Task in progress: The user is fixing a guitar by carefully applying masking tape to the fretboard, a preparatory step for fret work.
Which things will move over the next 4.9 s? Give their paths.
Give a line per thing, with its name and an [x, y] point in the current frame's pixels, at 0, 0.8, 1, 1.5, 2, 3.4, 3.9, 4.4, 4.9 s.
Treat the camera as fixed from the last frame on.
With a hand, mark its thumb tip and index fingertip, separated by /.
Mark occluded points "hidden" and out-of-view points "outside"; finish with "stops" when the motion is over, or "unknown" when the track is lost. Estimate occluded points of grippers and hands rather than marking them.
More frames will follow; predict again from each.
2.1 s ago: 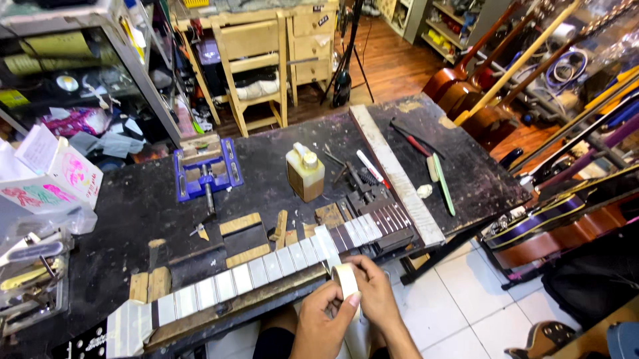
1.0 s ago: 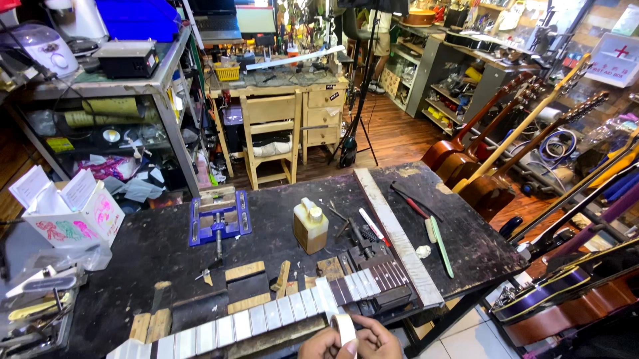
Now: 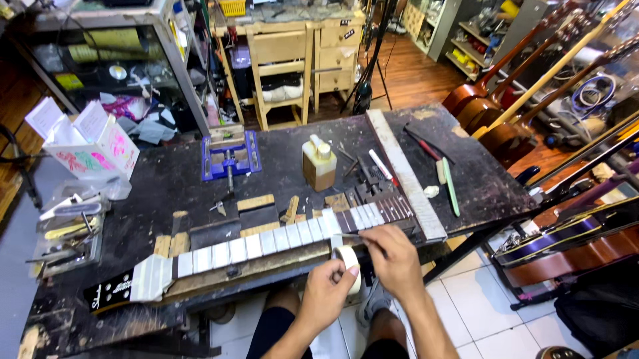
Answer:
roll of masking tape: [348, 267] [348, 267] [348, 266] [346, 266] [351, 277] [297, 231] [260, 205] stops
small metal cutter blade: [351, 237] [349, 239] [336, 242] [336, 243] [342, 249] [343, 244] hidden hidden hidden
left hand: [356, 268]/[341, 287] [357, 276]/[346, 294] [357, 277]/[344, 295] [357, 278]/[344, 295] [362, 292]/[349, 305] [270, 265]/[288, 263] [291, 221]/[292, 216] [318, 226]/[322, 222] [322, 227]/[324, 221]
right hand: [369, 240]/[362, 235] [363, 237]/[352, 234] [346, 243]/[339, 238] [356, 242]/[341, 238] [358, 246]/[347, 241] [353, 249]/[345, 243] [361, 203]/[350, 197] [345, 168]/[333, 167] [351, 256]/[346, 246]

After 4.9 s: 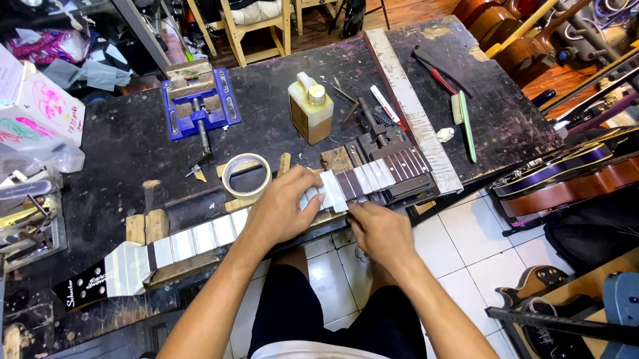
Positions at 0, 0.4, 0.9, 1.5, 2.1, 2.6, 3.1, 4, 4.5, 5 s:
small metal cutter blade: hidden [353, 201] [340, 190] [340, 194] [347, 215] [339, 210] [348, 207] [344, 211] hidden hidden
short strip of masking tape: [333, 191] [334, 192] [331, 192] [332, 191] [336, 190] [298, 130] [301, 144] [307, 170] [313, 163] [305, 161]
left hand: [320, 197]/[323, 189] [316, 191]/[322, 187] [315, 192]/[322, 188] [318, 194]/[322, 189] [327, 208]/[326, 207] [295, 138]/[295, 134] [341, 202]/[335, 177] [301, 173]/[299, 177] [312, 160]/[306, 155] [300, 158]/[307, 150]
right hand: [354, 222]/[348, 211] [363, 213]/[357, 208] [348, 200]/[344, 186] [350, 203]/[337, 195] [350, 218]/[349, 207] [345, 211]/[345, 206] [359, 215]/[349, 202] [362, 213]/[354, 202] [326, 179]/[317, 162] [310, 162]/[305, 158]

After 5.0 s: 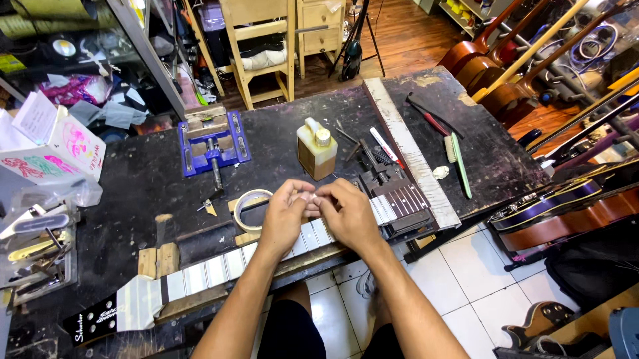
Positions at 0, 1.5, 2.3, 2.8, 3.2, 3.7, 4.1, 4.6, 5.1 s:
short strip of masking tape: [313, 198] [317, 201] [329, 195] stops
left hand: [307, 196]/[313, 188] [313, 190]/[320, 183] [327, 191]/[333, 197] [326, 191]/[333, 197] [325, 192]/[332, 194] [323, 192]/[328, 197] [327, 192]/[332, 198] [326, 194]/[329, 200] [326, 192]/[328, 195]
right hand: [318, 200]/[313, 196] [318, 208]/[314, 195] [331, 194]/[323, 187] [328, 192]/[325, 185] [337, 188]/[327, 185] [328, 191]/[324, 192] [333, 194]/[326, 183] [326, 196]/[323, 187] [328, 193]/[322, 187]

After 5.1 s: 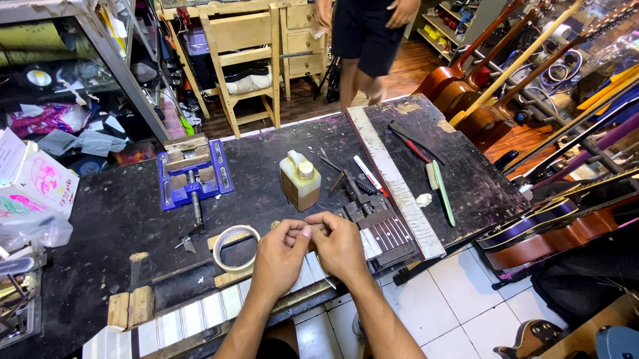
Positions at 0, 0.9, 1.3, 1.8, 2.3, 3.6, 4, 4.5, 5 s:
short strip of masking tape: [310, 228] [311, 231] [305, 232] [298, 237] [304, 242] hidden hidden hidden hidden
left hand: [308, 230]/[311, 231] [308, 233]/[311, 237] [302, 233]/[307, 231] [272, 250]/[257, 235] [302, 245]/[297, 241] stops
right hand: [311, 229]/[305, 223] [312, 234]/[303, 229] [312, 234]/[303, 231] [306, 240]/[300, 237] stops

